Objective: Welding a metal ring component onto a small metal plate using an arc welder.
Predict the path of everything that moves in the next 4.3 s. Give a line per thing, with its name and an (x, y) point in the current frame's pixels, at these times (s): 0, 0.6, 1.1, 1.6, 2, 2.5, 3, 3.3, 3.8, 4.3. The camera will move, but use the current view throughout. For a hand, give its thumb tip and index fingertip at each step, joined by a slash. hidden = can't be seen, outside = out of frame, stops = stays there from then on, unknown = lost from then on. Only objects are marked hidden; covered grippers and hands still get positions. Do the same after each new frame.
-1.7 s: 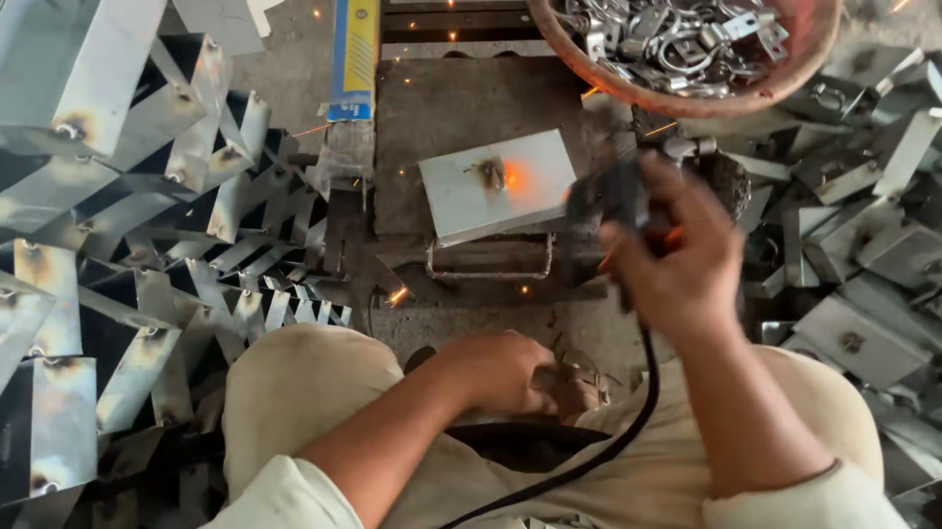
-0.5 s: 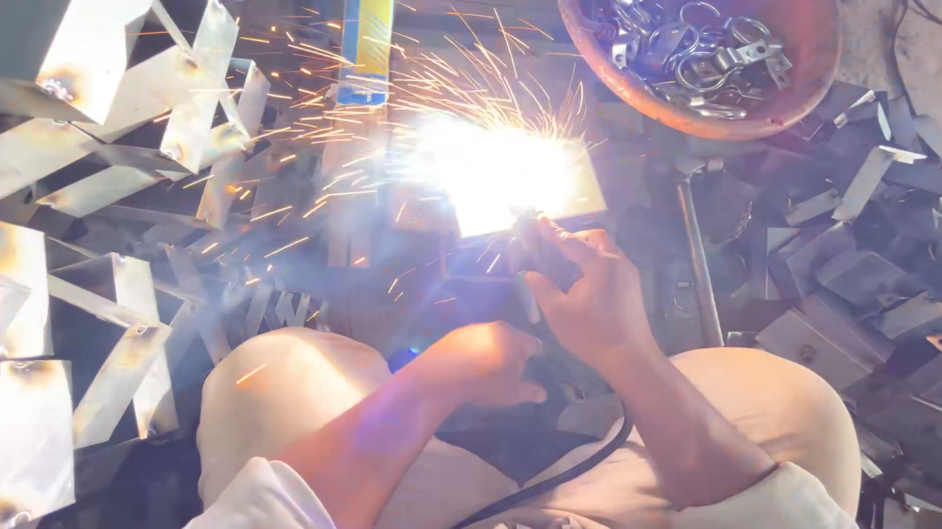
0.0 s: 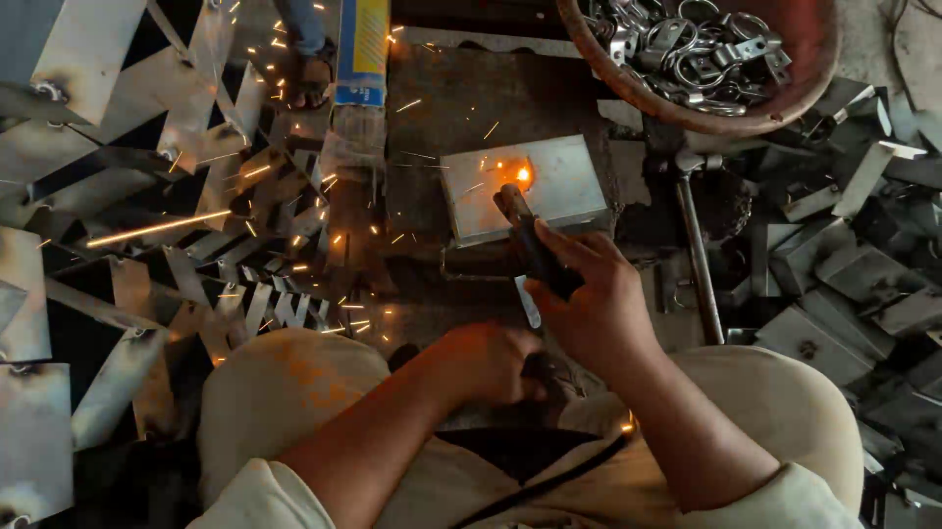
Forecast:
black electrode holder with cable: (539, 247) (547, 252) (793, 233) (906, 519) outside outside stops
shallow sheet-metal box: (524, 188) (524, 188) (524, 188) (554, 214) (478, 193) outside outside hidden hidden hidden
left hand: (540, 401)/(539, 361) (534, 395)/(530, 351) (557, 347)/(553, 299) (485, 264)/(483, 154) (448, 204)/(499, 151) (881, 444)/outside unknown
right hand: (532, 287)/(541, 222) (534, 278)/(547, 218) (810, 217)/(805, 166) (879, 498)/(824, 473) outside/(757, 528) outside outside (813, 255)/(812, 268) (636, 260)/(629, 260) (654, 267)/(647, 258)

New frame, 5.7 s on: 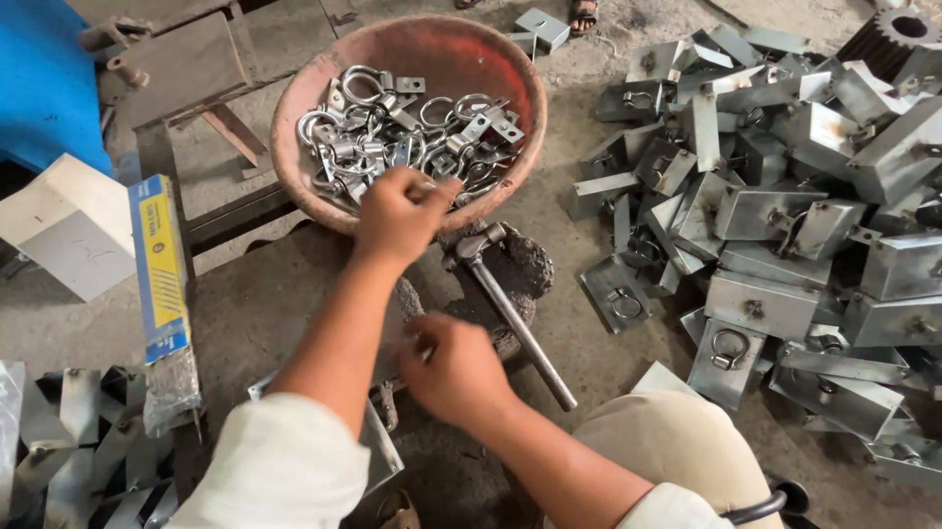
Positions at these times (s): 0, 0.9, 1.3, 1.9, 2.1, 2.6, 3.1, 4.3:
shallow sheet-metal box: (368, 441) (368, 441) (368, 441) (368, 441) (368, 441) (368, 441) (368, 441) (250, 368)
metal ring with bracket: (427, 191) (278, 417) (292, 411) (294, 391) (297, 402) (302, 395) (312, 395) (216, 379)
steel hammer: (508, 312) (508, 312) (466, 314) (450, 377) (444, 399) outside (419, 332) (466, 283)
left hand: (457, 197)/(429, 208) (252, 374)/(262, 372) (281, 373)/(273, 366) (282, 357)/(287, 353) (281, 365)/(286, 358) (295, 358)/(297, 345) (298, 363)/(302, 338) (280, 449)/(262, 441)
right hand: (403, 355)/(410, 334) (415, 361)/(430, 320) (501, 344)/(510, 298) (630, 458)/(640, 422) (504, 499)/(505, 448) outside (471, 426)/(480, 367) (509, 336)/(498, 295)

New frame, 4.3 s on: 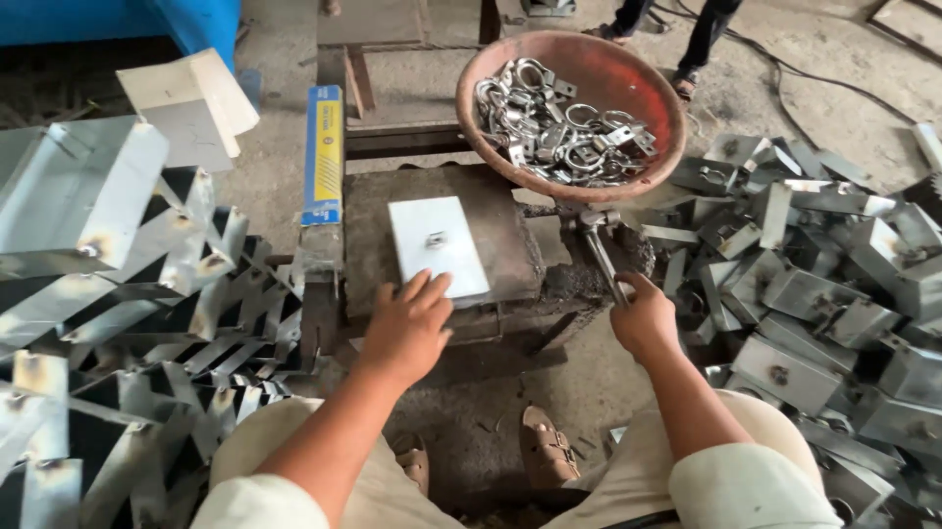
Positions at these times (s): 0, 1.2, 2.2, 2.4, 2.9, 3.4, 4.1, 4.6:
metal ring with bracket: (436, 240) (453, 245) (455, 236) (457, 235) hidden hidden (450, 247) (450, 247)
steel hammer: (603, 257) (617, 285) stops
left hand: (454, 312)/(448, 299) (448, 246)/(445, 237) (446, 237)/(445, 232) (447, 237)/(446, 231) (436, 243)/(441, 230) (442, 238)/(445, 229) (436, 224)/(441, 231) (430, 220)/(431, 218)

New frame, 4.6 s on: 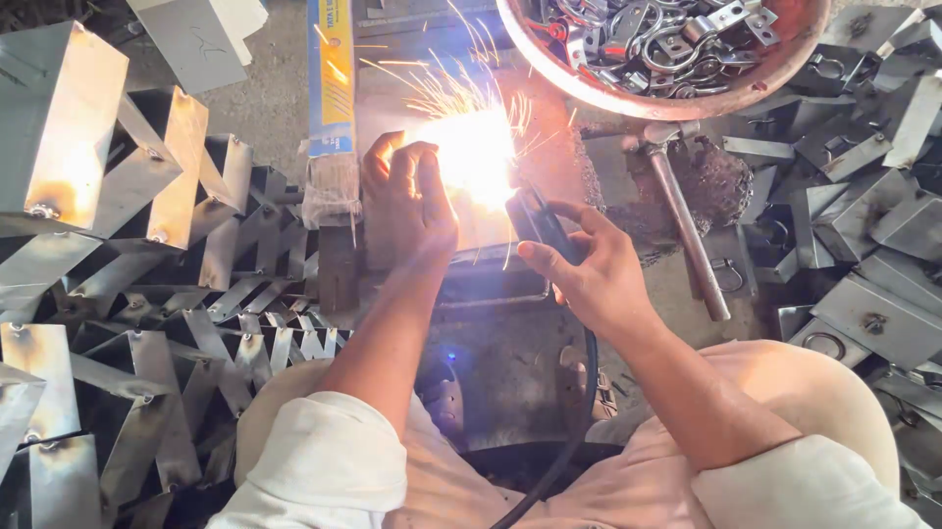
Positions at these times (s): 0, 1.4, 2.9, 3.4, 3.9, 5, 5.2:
black electrode holder with cable: (539, 223) (686, 218) (652, 383) (646, 382) (667, 434) (867, 385) (860, 390)
shallow sheet-metal box: (474, 184) (474, 184) (474, 184) (474, 184) (474, 184) (428, 196) (457, 211)
metal ring with bracket: (465, 185) (465, 185) (465, 185) (465, 185) (465, 185) (444, 234) (470, 260)
long welding rod: hidden hidden outside outside (525, 341) (922, 186) (906, 190)
left hand: (430, 158)/(433, 154) (348, 256)/(332, 259) (548, 484)/(553, 458) (545, 484)/(553, 463) (366, 372)/(367, 362) (390, 294)/(492, 263) (411, 307)/(529, 289)
right hand: (522, 252)/(547, 209) (691, 261)/(726, 213) (630, 420)/(639, 367) (624, 417)/(637, 360) (670, 446)/(636, 405) (940, 354)/(885, 361) (938, 361)/(885, 368)

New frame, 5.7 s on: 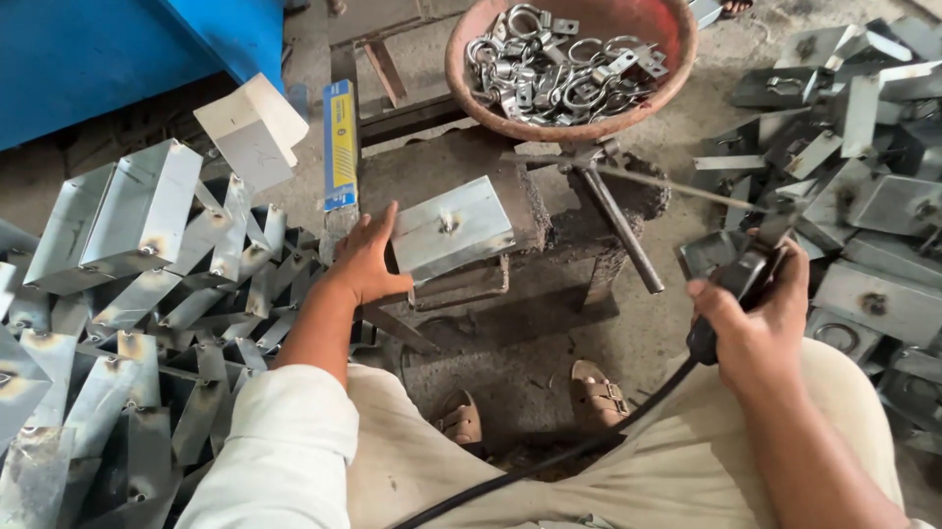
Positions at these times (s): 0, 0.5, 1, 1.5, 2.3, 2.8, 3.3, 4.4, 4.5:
black electrode holder with cable: (740, 287) (703, 274) (696, 268) (681, 283) (648, 319) (683, 292) (673, 295) stops
long welding rod: (640, 178) (574, 203) (586, 202) (566, 210) (541, 247) (565, 216) (558, 221) stops
left hand: (411, 280)/(392, 201) (411, 279)/(381, 199) (347, 245)/(310, 214) (393, 260)/(385, 257) (400, 264)/(392, 262) stops
right hand: (709, 283)/(756, 245) (658, 305)/(693, 239) (653, 295)/(684, 241) (635, 315)/(676, 245) (615, 347)/(656, 271) (639, 320)/(682, 260) (624, 330)/(668, 263) (627, 335)/(674, 267) (623, 338)/(671, 267)

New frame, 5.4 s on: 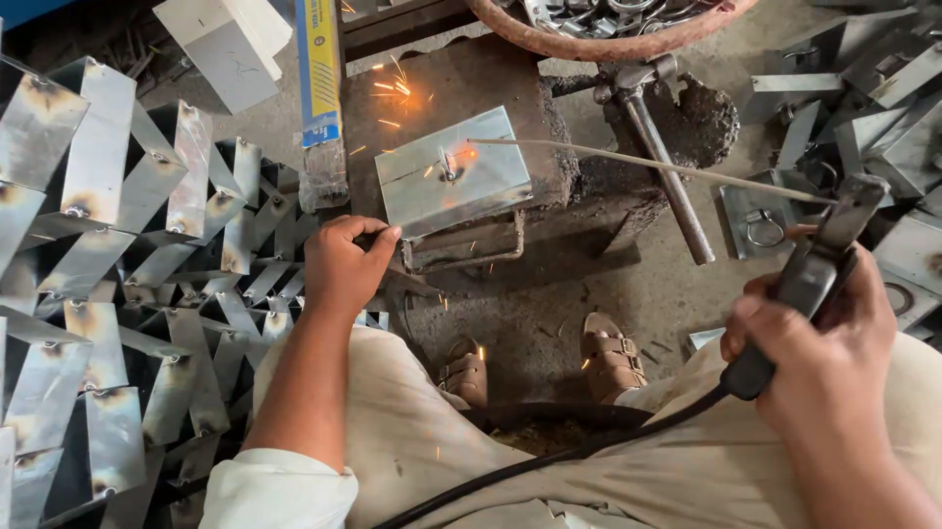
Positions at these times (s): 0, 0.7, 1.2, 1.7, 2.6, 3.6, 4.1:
black electrode holder with cable: (802, 287) (777, 312) (777, 301) (780, 300) (801, 301) outside (412, 513)
long welding rod: (651, 162) (629, 206) (622, 197) (624, 193) (677, 118) (385, 362) (366, 360)
left hand: (396, 230)/(385, 231) (395, 224)/(385, 225) (398, 228)/(387, 232) (397, 229)/(386, 233) (490, 295)/(480, 294) (589, 411)/(606, 382) (589, 400)/(606, 380)
right hand: (754, 301)/(790, 247) (693, 363)/(772, 272) (695, 353)/(764, 268) (701, 343)/(767, 257) (829, 281)/(814, 225) outside/(433, 472) outside/(410, 455)

